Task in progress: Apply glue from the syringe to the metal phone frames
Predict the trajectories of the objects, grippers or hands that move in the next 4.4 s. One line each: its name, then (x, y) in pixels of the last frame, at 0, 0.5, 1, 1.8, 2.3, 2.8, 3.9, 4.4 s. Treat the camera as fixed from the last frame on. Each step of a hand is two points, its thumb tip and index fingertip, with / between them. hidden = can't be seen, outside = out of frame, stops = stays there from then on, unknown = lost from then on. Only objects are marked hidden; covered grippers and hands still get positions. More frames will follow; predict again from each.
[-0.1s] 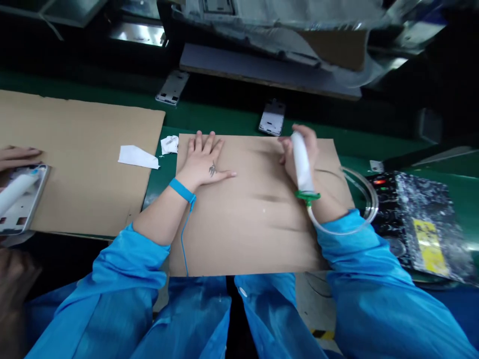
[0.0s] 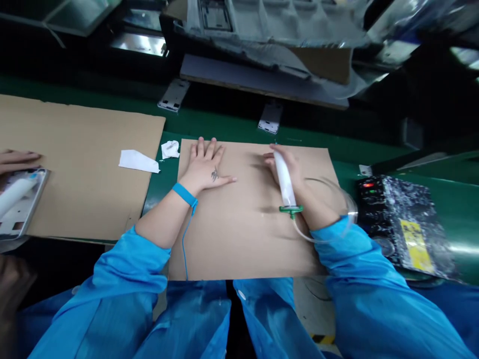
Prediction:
white glue syringe: (284, 182) (215, 140) (211, 132) (279, 191) (278, 220) (276, 280) (325, 165) (311, 179)
metal phone frame: (174, 95) (174, 95) (199, 114) (251, 174) (264, 171) (264, 171) (248, 206) (250, 208)
left hand: (233, 179)/(221, 144) (246, 192)/(246, 168) (249, 194)/(245, 168) (214, 157)/(218, 150) (215, 153)/(217, 148) (217, 161)/(219, 158) (243, 201)/(239, 175) (246, 202)/(241, 182)
right hand: (265, 158)/(266, 146) (192, 130)/(192, 118) (204, 131)/(214, 110) (259, 172)/(265, 161) unknown

